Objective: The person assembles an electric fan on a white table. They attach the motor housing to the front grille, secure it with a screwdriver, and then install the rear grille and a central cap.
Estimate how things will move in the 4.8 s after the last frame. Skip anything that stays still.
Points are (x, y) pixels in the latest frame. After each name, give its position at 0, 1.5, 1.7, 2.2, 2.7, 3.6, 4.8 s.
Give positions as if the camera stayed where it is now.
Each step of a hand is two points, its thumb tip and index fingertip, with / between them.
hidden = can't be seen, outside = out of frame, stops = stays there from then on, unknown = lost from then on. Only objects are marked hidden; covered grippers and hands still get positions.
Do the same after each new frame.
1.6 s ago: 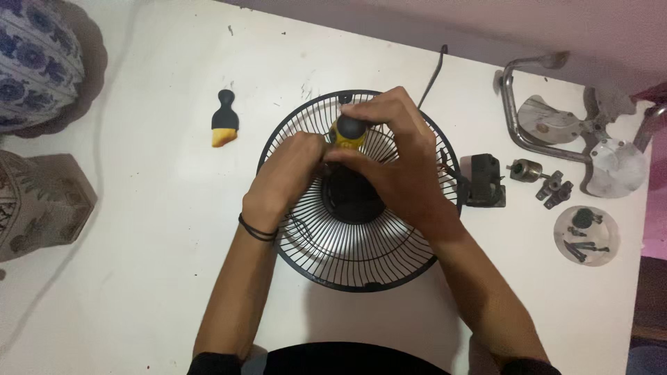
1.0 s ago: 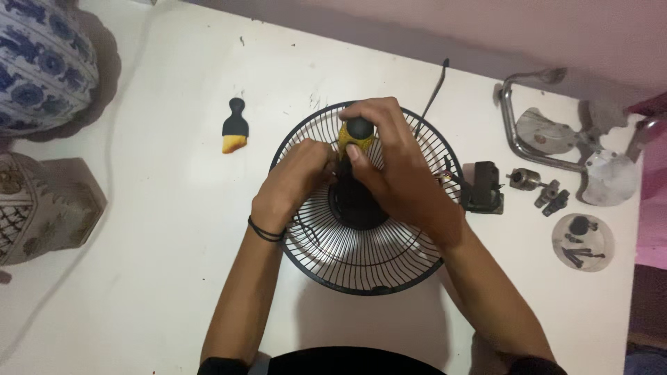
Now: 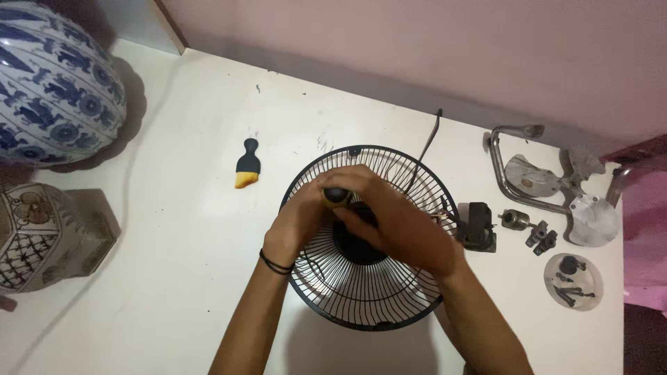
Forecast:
yellow and black screwdriver: (336, 197) (350, 194) (356, 192) (361, 191) (352, 189) (363, 180) (369, 184)
left hand: (336, 199)/(341, 196) (338, 203)/(340, 199) (338, 204)/(341, 200) (340, 212)/(340, 206) (336, 214)/(335, 213) (338, 209)/(340, 208) (339, 209)/(342, 206)
right hand: (334, 220)/(326, 182) (346, 219)/(342, 178) (348, 208)/(347, 174) (346, 210)/(352, 172) (351, 208)/(346, 172) (357, 193)/(355, 165) (349, 203)/(355, 168)

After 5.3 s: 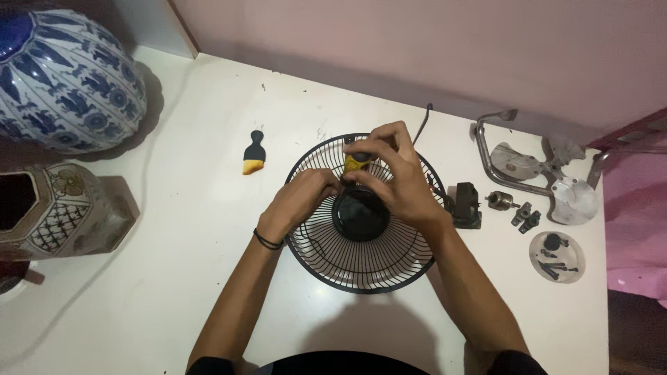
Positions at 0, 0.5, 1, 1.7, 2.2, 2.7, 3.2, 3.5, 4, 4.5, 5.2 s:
right hand: (348, 180)/(346, 151) (349, 182)/(347, 153) (352, 181)/(350, 150) (359, 175)/(346, 137) (359, 172)/(349, 139) (356, 174)/(351, 140) (356, 174)/(352, 139) (349, 177)/(350, 150) stops

